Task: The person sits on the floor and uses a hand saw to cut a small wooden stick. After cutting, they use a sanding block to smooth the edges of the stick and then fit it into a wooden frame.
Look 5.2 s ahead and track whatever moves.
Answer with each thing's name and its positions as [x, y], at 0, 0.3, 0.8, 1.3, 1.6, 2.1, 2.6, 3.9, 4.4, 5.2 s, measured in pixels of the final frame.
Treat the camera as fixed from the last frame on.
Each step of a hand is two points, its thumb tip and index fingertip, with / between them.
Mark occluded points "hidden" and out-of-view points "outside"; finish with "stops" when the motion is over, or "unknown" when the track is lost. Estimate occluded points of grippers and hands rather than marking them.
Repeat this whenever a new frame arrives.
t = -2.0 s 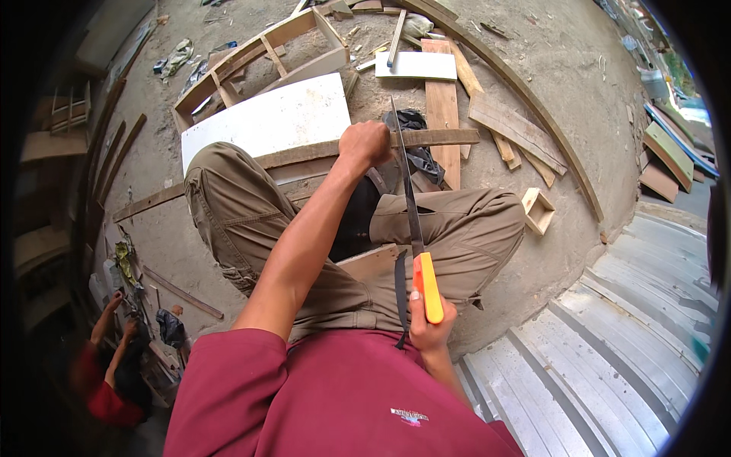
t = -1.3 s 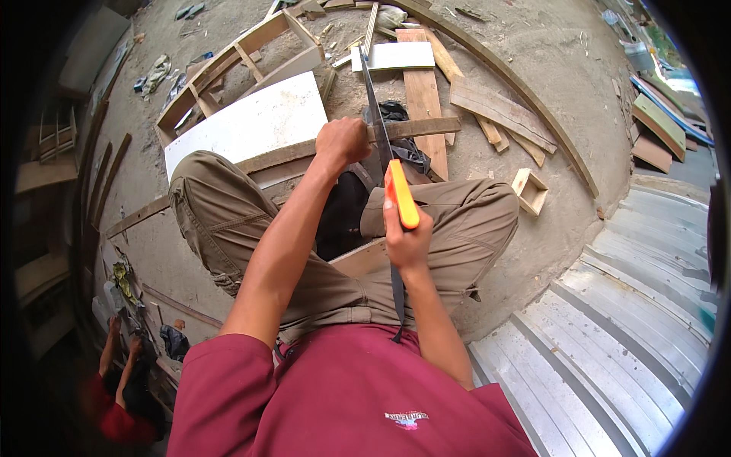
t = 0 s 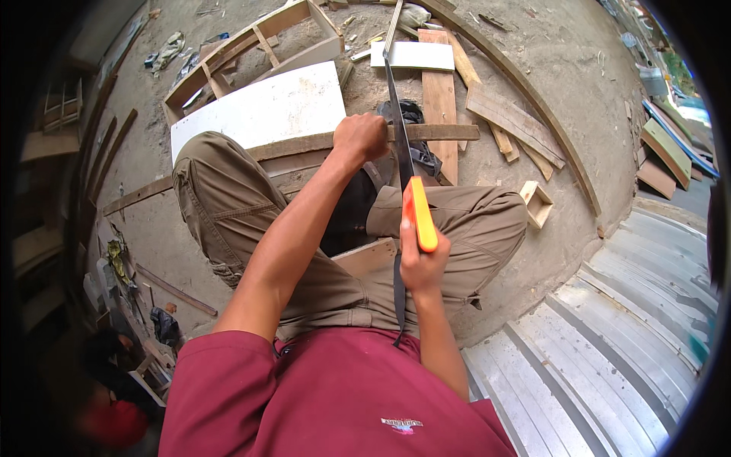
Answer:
hand saw with orange-yellow handle: [405, 166] [405, 139] [408, 132] [404, 165] [408, 134] [411, 126] [418, 151] [457, 115] stops
long wooden stick: [280, 149] [282, 147] [284, 145] [277, 148] [279, 145] [283, 143] [269, 150] [223, 163] [213, 166] [206, 165]
short cut wooden piece: hidden hidden hidden hidden hidden hidden [435, 142] [411, 127] [409, 134] [403, 140]
left hand: [375, 141]/[372, 139] [381, 143]/[376, 139] [381, 137]/[377, 132] [376, 140]/[372, 135] [382, 137]/[378, 132] [380, 140]/[378, 135] [382, 148]/[377, 144] [354, 157]/[338, 143] [367, 157]/[347, 143] [356, 148]/[346, 143]
right hand: [404, 220]/[406, 236] [406, 189]/[407, 206] [407, 183]/[407, 199] [404, 214]/[403, 226] [414, 178]/[411, 190] [409, 175]/[406, 187] [415, 185]/[412, 193] [414, 143]/[419, 138] [414, 147]/[422, 137] [394, 157]/[404, 135]

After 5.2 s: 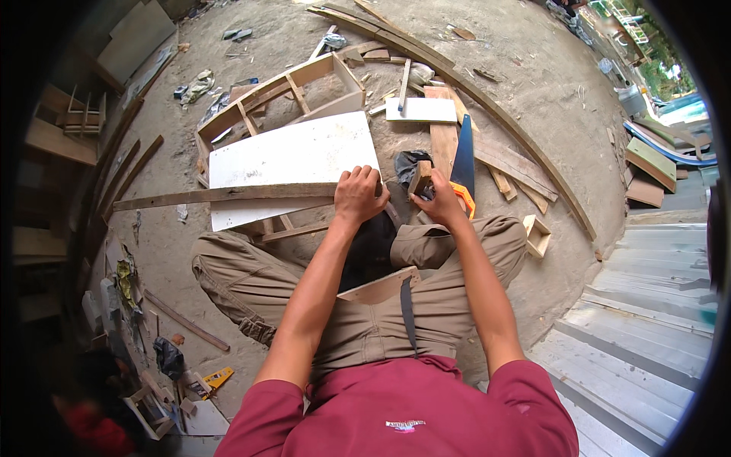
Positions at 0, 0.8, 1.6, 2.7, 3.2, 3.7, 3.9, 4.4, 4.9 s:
long wooden stick: [246, 192] [206, 204] [180, 217] [199, 210] [196, 208] [185, 215] [178, 212] [175, 220] [175, 220]
short cut wooden piece: [421, 179] [354, 181] [297, 214] [310, 191] [317, 180] [319, 161] [320, 144] [295, 86] [300, 87]
left hand: [382, 187]/[373, 182] [248, 178]/[271, 192] [180, 234]/[208, 222] [256, 186]/[267, 204] [311, 187]/[293, 182] [267, 145]/[251, 140] [248, 134]/[230, 129] [261, 146]/[235, 127] [255, 151]/[230, 132]
right hand: [414, 195]/[422, 176] [368, 172]/[341, 176] [294, 202]/[285, 209] [298, 214]/[299, 197] [307, 203]/[309, 188] [312, 181]/[321, 174] [311, 163]/[323, 160] [298, 101]/[312, 90] [299, 101]/[308, 94]

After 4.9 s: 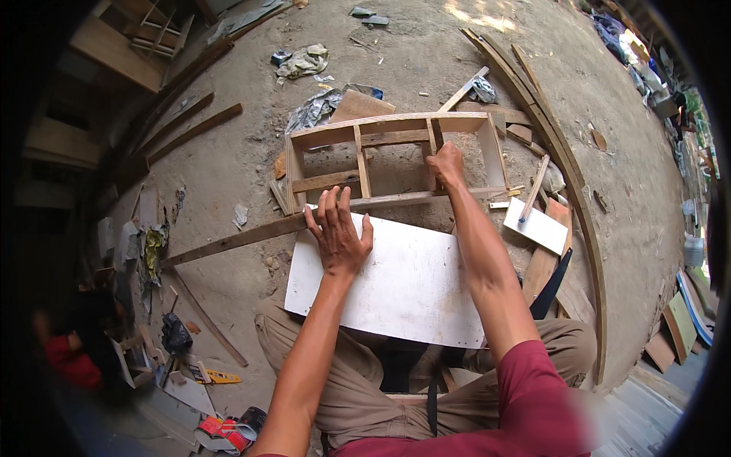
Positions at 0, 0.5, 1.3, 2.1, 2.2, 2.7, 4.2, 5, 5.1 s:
short cut wooden piece: [437, 139] [574, 84] [624, 251] [435, 299] [431, 284] [415, 284] [410, 265] [434, 266] [443, 268]
wooden frame with dividers: [395, 160] [515, 98] [570, 152] [517, 147] [538, 169] [529, 192] [515, 184] [493, 161] [501, 174]
left hand: [365, 218]/[345, 186] [366, 211]/[342, 182] [475, 167]/[362, 90] [390, 188]/[300, 44] [414, 193]/[330, 35] [407, 213]/[325, 58] [400, 182]/[348, 28] [387, 147]/[354, 30] [408, 158]/[377, 33]
right hand: [429, 154]/[442, 150] [557, 105]/[569, 107] [587, 255]/[594, 254] [416, 300]/[446, 290] [413, 285]/[441, 275] [395, 292]/[424, 276] [387, 276]/[416, 263] [408, 277]/[438, 259] [416, 276]/[448, 261]

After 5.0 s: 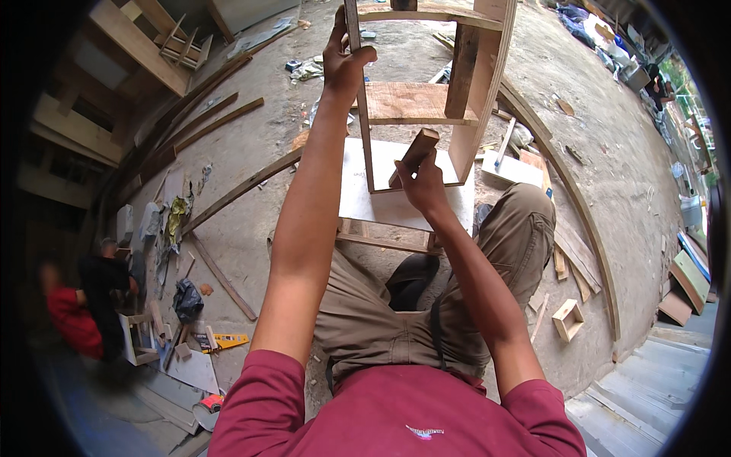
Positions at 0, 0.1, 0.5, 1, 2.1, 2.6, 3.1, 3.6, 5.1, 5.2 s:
short cut wooden piece: [413, 157] [420, 156] [416, 156] [405, 173] [392, 166] [400, 161] [401, 156] [402, 151] [403, 136] [404, 136]
wooden frame with dividers: [420, 59] [423, 61] [424, 61] [428, 61] [431, 66] [434, 68] [433, 58] [432, 56] [415, 51] [416, 52]
left hand: [366, 57]/[349, 15] [375, 56]/[358, 14] [370, 57]/[351, 13] [371, 63]/[348, 13] [375, 69]/[348, 14] [377, 70]/[344, 14] [381, 63]/[355, 19] [389, 62]/[358, 12] [371, 41]/[341, 12] [374, 41]/[343, 10]
right hand: [395, 163]/[417, 155] [400, 161]/[424, 155] [398, 159]/[424, 152] [390, 180]/[410, 169] [380, 174]/[396, 159] [391, 163]/[395, 169] [397, 154]/[396, 177] [399, 147]/[392, 170] [385, 141]/[398, 144] [386, 142]/[399, 143]

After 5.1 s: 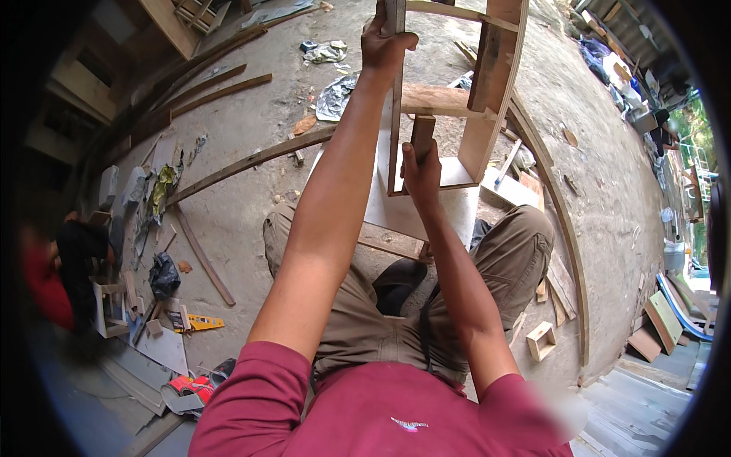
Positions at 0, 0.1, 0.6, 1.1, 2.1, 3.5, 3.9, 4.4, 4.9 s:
short cut wooden piece: [419, 142] [420, 142] [427, 157] [422, 153] [412, 151] [416, 154] [423, 159] [453, 170] [416, 157]
wooden frame with dividers: [451, 59] [451, 61] [457, 67] [459, 68] [462, 73] [456, 74] [458, 73] [464, 76] [458, 73]
left hand: [410, 40]/[385, 2] [413, 40]/[387, 2] [424, 50]/[393, 3] [429, 51]/[398, 3] [419, 52]/[389, 3] [414, 50]/[389, 2] [414, 50]/[387, 3] [419, 56]/[393, 5] [419, 59]/[386, 7]
right hand: [401, 144]/[412, 148] [402, 144]/[413, 147] [426, 155]/[420, 163] [419, 151]/[414, 156] [409, 150]/[406, 161] [419, 153]/[409, 173] [434, 154]/[413, 169] [461, 161]/[449, 158] [425, 158]/[412, 153]

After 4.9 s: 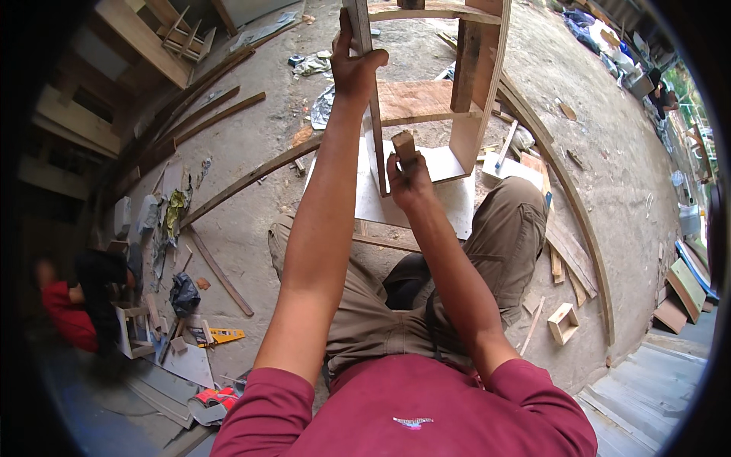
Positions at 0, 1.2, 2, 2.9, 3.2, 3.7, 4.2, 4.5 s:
short cut wooden piece: [405, 152] [404, 163] [416, 162] [408, 158] [403, 160] [406, 159] [424, 151] [420, 150]
wooden frame with dividers: [427, 63] [431, 66] [432, 59] [436, 59] [432, 60] [442, 61] stops
right hand: [415, 152]/[400, 149] [423, 154]/[405, 158] [405, 174]/[419, 177] [391, 176]/[408, 169] [393, 174]/[407, 168] [395, 168]/[409, 161] [418, 160]/[432, 146] [413, 160]/[427, 146]

